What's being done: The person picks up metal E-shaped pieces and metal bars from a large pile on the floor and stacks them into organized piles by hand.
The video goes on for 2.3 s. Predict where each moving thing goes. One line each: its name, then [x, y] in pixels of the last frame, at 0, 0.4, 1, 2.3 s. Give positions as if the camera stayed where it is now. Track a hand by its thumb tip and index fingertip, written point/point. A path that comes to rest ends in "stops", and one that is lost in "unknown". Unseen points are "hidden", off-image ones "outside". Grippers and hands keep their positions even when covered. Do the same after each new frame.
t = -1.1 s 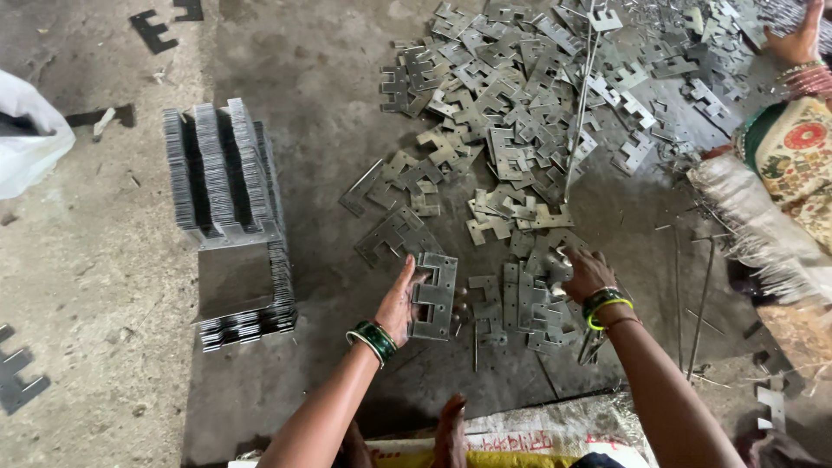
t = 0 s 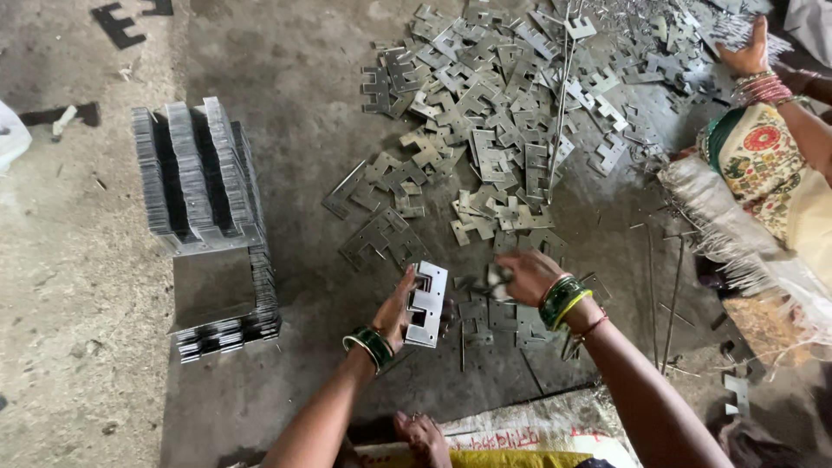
metal E-shaped piece: [519, 294] [521, 293] [491, 290] hidden
left hand: [409, 269]/[438, 284] [404, 263]/[440, 283] [420, 275]/[445, 295] [399, 268]/[406, 274]
right hand: [509, 283]/[496, 264] [526, 303]/[541, 289] [508, 284]/[496, 272] [537, 302]/[545, 281]

